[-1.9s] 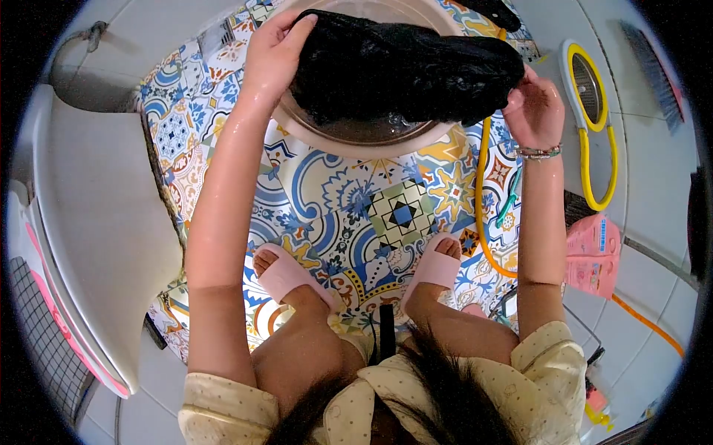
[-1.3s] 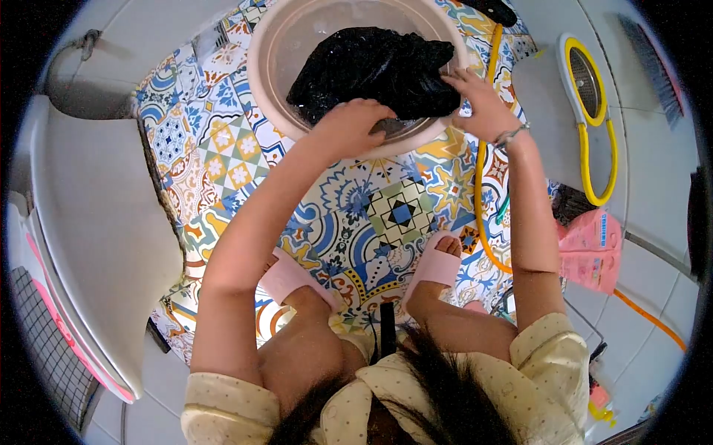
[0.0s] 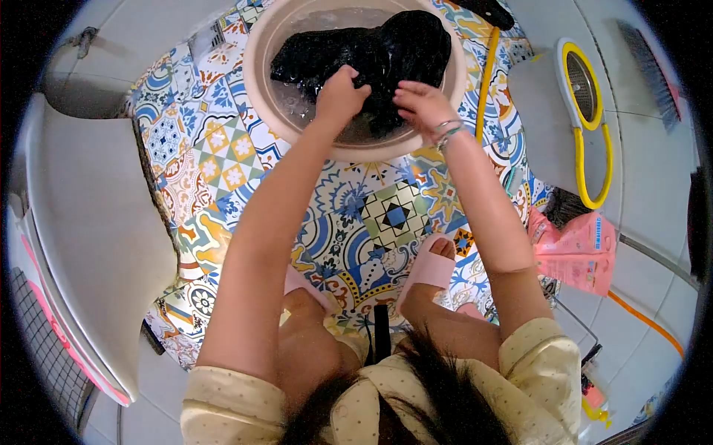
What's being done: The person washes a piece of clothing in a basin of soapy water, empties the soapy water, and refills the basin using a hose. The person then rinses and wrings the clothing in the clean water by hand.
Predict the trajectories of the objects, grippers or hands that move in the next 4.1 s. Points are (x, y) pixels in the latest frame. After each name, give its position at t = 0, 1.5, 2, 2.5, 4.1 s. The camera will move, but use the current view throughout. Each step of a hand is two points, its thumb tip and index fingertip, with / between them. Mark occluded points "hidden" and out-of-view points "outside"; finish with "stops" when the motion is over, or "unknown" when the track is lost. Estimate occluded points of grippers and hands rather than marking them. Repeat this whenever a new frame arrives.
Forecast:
black garment with white lettering: (373, 61) outside outside hidden (355, 72)

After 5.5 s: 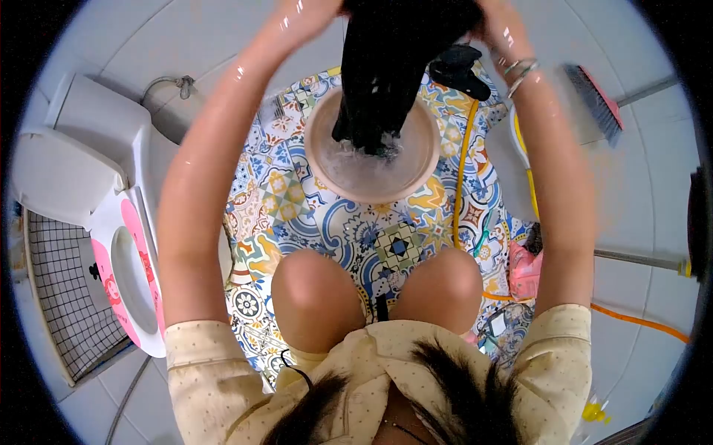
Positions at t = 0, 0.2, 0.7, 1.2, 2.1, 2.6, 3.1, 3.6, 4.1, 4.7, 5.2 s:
black garment with white lettering: (384, 56) (380, 107) (374, 134) (371, 158) (374, 152) (382, 131) (402, 87) (383, 137) (377, 134) (372, 162) (375, 139)
left hand: outside (356, 74)/(349, 74) (365, 140)/(376, 117) (354, 153)/(358, 141) (346, 150)/(345, 145) unknown
right hand: (461, 6)/(465, 12) (428, 80)/(429, 77) (385, 143)/(390, 118) (375, 141)/(380, 137) (398, 154)/(398, 146) unknown

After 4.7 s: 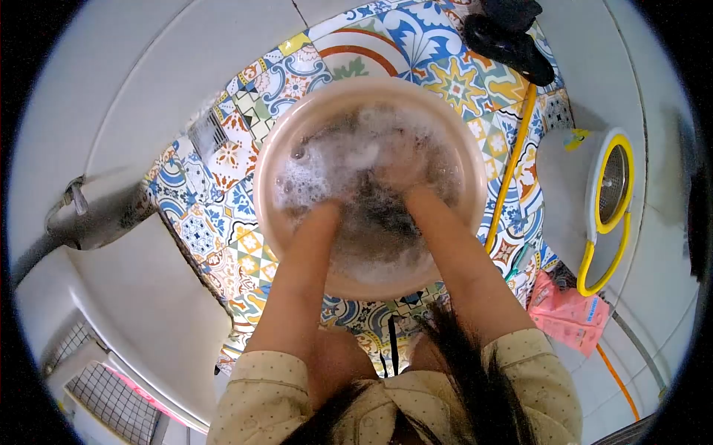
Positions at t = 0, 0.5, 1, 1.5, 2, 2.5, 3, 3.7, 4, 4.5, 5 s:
black garment with white lettering: (373, 200) (376, 186) (381, 280) outside outside (341, 244) (356, 264) (351, 305) (371, 311) (404, 294) (393, 283)
left hand: (347, 163)/(345, 143) (356, 205)/(355, 190) (336, 299)/(322, 275) unknown
right hand: (382, 162)/(378, 141) (404, 195)/(398, 173) (432, 248)/(428, 225) unknown

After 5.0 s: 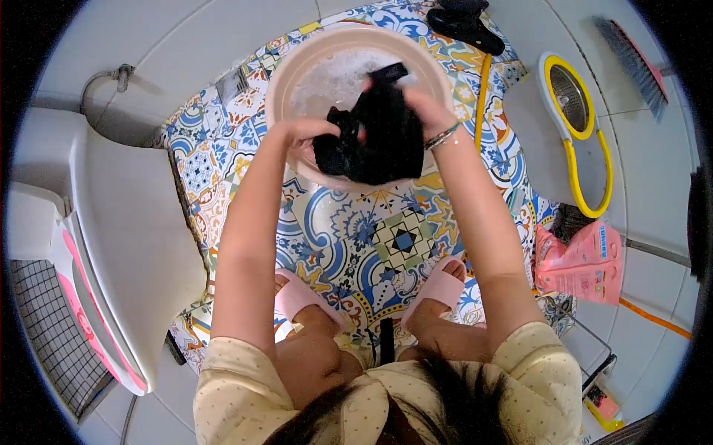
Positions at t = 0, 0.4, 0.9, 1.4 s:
black garment with white lettering: (377, 136) (377, 93) (362, 88) (335, 118)
left hand: (342, 136)/(340, 143) (314, 115)/(312, 87) (283, 73)/(303, 65) (350, 77)/(359, 82)
right hand: (388, 84)/(366, 84) (469, 52)/(443, 49) (446, 44)/(425, 34) (332, 141)/(321, 104)

